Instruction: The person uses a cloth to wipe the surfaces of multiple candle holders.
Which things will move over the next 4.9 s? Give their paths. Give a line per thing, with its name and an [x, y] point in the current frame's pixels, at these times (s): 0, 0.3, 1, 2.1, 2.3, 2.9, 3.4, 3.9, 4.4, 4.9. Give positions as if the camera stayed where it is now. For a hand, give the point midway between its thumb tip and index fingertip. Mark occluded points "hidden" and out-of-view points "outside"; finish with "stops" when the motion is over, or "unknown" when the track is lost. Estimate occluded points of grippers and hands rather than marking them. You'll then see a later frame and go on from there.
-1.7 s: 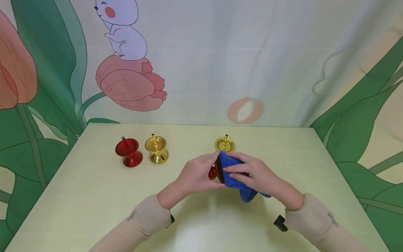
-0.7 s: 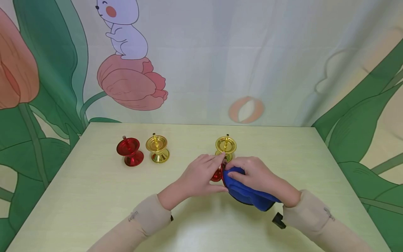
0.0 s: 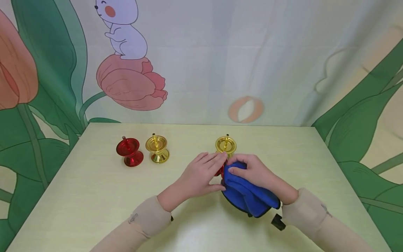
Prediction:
blue cloth: [247, 191] [245, 191] [245, 189] [244, 183] [247, 180] [242, 186] [240, 191] [240, 192] [238, 189] [234, 187]
red candle holder: [220, 172] [217, 172] [215, 170] [211, 168] [208, 165] [215, 166] [214, 170] [213, 176] [213, 170] [212, 163]
left hand: [224, 169] [224, 169] [222, 166] [217, 164] [215, 162] [221, 163] [220, 167] [222, 167] [216, 156] [218, 160]
right hand: [225, 165] [223, 168] [223, 166] [231, 154] [235, 151] [228, 157] [227, 159] [225, 160] [227, 157] [225, 155]

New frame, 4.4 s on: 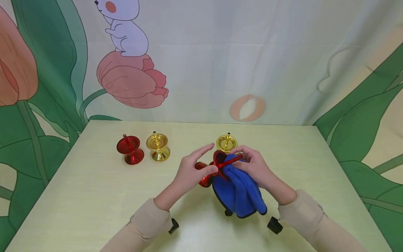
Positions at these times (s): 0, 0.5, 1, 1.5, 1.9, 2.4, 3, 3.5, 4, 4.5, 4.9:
blue cloth: [239, 188] [236, 186] [236, 193] [235, 188] [236, 188] [242, 189] [244, 173] [234, 161] [227, 176] [226, 182] [227, 183]
red candle holder: [214, 169] [214, 162] [210, 176] [216, 159] [214, 162] [214, 171] [220, 175] [210, 156] [210, 153] [214, 158] [217, 160]
left hand: [217, 154] [219, 158] [220, 165] [216, 154] [220, 158] [221, 162] [223, 163] [207, 144] [206, 141] [211, 147] [211, 146]
right hand: [229, 156] [227, 153] [224, 162] [227, 154] [226, 155] [227, 159] [233, 144] [237, 143] [226, 155] stops

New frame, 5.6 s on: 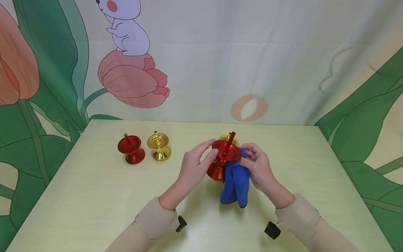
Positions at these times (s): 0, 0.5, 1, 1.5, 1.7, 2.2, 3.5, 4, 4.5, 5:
blue cloth: [236, 179] [237, 180] [239, 185] [238, 181] [237, 181] [236, 182] [243, 179] stops
red candle holder: [222, 158] [223, 161] [222, 168] [223, 160] [223, 159] [221, 165] [204, 148] [203, 143] stops
left hand: [216, 144] [221, 151] [218, 150] [217, 150] [219, 151] [220, 154] [203, 139] stops
right hand: [235, 151] [234, 153] [234, 155] [235, 153] [234, 153] [233, 156] [242, 155] stops

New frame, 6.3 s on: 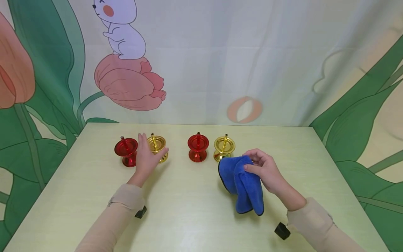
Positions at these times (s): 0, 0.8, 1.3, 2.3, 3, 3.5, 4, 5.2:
blue cloth: [242, 183] [239, 182] [235, 182] [226, 180] [224, 179] [227, 177] [232, 177] [237, 179]
gold candle holder: [157, 148] [161, 152] [170, 159] [198, 170] [202, 171] [201, 169] [206, 171] [207, 173]
left hand: [160, 139] [164, 145] [174, 153] [201, 165] [205, 164] [205, 163] [210, 165] [212, 166]
right hand: [240, 159] [239, 158] [235, 158] [224, 154] [217, 156] [223, 153] [217, 155] [211, 169]

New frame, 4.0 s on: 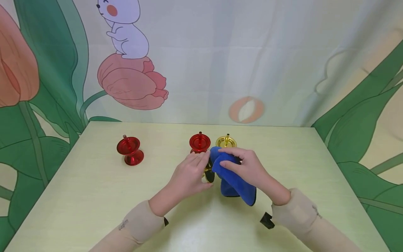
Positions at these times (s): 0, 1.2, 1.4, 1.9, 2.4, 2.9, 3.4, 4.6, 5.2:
blue cloth: [234, 176] [239, 179] [239, 183] [239, 188] [239, 190] [240, 190] [240, 191] [237, 192] [242, 180]
left hand: [211, 165] [213, 166] [215, 166] [216, 171] [216, 170] [217, 171] [217, 171] [216, 175] [207, 167]
right hand: [219, 154] [212, 168] [212, 167] [214, 170] [214, 166] [216, 168] [216, 166] [214, 168] [228, 151]

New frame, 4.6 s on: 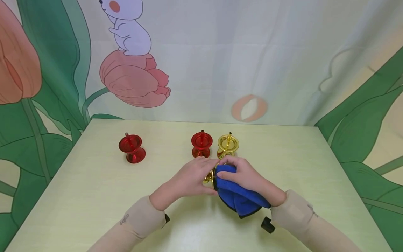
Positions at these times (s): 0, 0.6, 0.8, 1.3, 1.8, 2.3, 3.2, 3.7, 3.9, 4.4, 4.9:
blue cloth: [239, 191] [244, 179] [240, 180] [231, 187] [224, 188] [229, 190] [231, 188] [228, 188] [231, 189] [229, 185] [230, 188]
gold candle holder: [210, 176] [205, 171] [207, 169] [208, 170] [206, 168] [208, 175] [208, 169] [210, 165] [209, 170] [211, 163] [210, 168]
left hand: [218, 174] [210, 166] [211, 165] [214, 165] [210, 163] [213, 170] [211, 157] [215, 160] [215, 161] [212, 155] [217, 163]
right hand: [216, 166] [230, 150] [229, 150] [220, 157] [218, 161] [219, 162] [222, 158] [222, 157] [221, 159] [224, 155] [221, 159]

